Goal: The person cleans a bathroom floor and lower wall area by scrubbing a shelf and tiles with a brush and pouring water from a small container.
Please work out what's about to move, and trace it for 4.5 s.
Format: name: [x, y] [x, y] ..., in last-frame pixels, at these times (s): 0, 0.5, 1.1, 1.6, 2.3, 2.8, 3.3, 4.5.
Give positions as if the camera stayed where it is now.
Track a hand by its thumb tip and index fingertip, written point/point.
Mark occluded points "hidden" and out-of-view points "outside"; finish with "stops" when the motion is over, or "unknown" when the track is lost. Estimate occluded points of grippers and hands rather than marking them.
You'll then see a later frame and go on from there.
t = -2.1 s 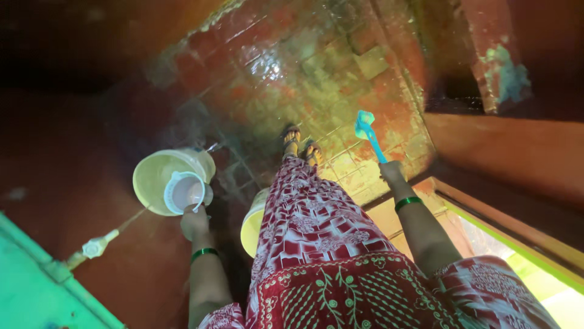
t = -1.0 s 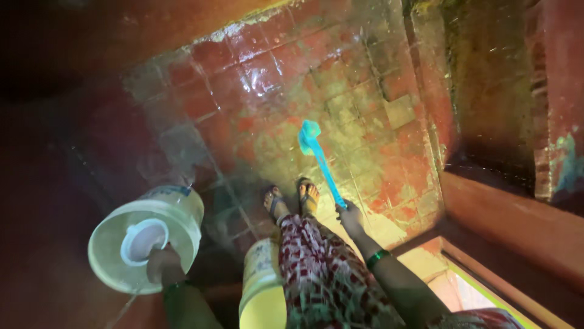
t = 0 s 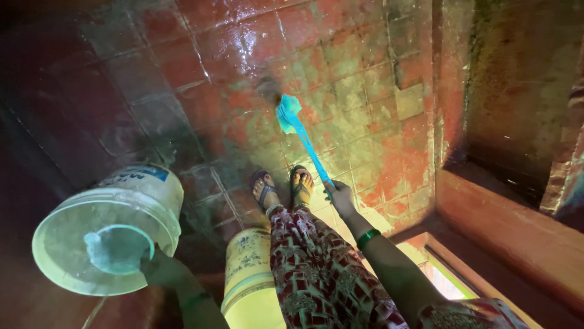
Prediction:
blue long-handled scrub brush: [305, 140] [242, 124] [218, 115] [225, 123] [198, 91] [208, 58] [189, 76] [129, 59]
small pale plastic mug: [120, 249] [197, 224] [249, 200] [262, 200] [232, 170] [101, 234] [58, 244] [18, 206]
left hand: [165, 236]/[160, 239] [208, 242]/[202, 234] [242, 226]/[243, 217] [257, 218]/[255, 212] [246, 197]/[234, 194] [137, 251]/[130, 247] [84, 236]/[70, 241] [58, 190]/[54, 190]
right hand: [326, 182]/[326, 183] [265, 153]/[266, 154] [246, 160]/[251, 158] [256, 165]/[262, 154] [242, 125]/[247, 120] [252, 109]/[254, 101] [242, 118]/[241, 110] [190, 100]/[199, 99]

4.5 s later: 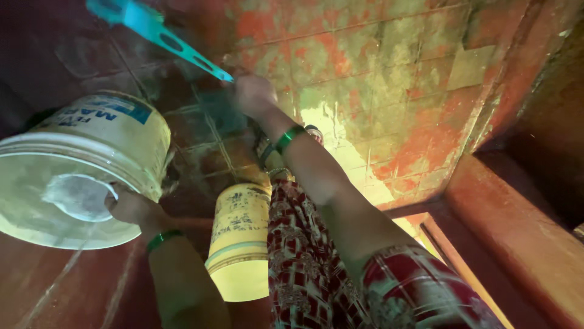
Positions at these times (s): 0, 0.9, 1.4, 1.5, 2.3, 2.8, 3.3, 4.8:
blue long-handled scrub brush: [164, 38] [277, 11] outside [253, 12] [238, 43] [376, 31] [230, 91] [380, 97]
small pale plastic mug: [82, 197] [84, 198] [84, 199] [84, 192] [64, 188] [61, 202] [62, 189] [90, 182]
left hand: [114, 182]/[112, 181] [116, 193]/[115, 194] [115, 194]/[115, 193] [115, 190]/[114, 188] [94, 190]/[97, 189] [87, 196]/[98, 194] [89, 183]/[99, 179] outside
right hand: [232, 81]/[242, 78] [227, 23]/[234, 18] [319, 21]/[324, 14] [273, 45]/[280, 39] [284, 88]/[291, 80] [372, 68]/[378, 75] [290, 129]/[300, 126] [368, 134]/[366, 135]

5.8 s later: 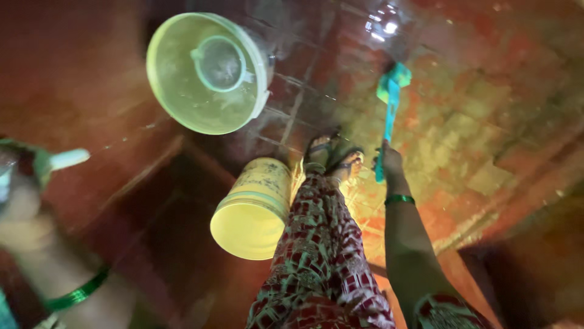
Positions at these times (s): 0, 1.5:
blue long-handled scrub brush: [390, 117] [409, 141]
left hand: [39, 137]/[10, 134] [358, 169]/[347, 132]
right hand: [385, 139]/[375, 149] [402, 172]/[399, 173]

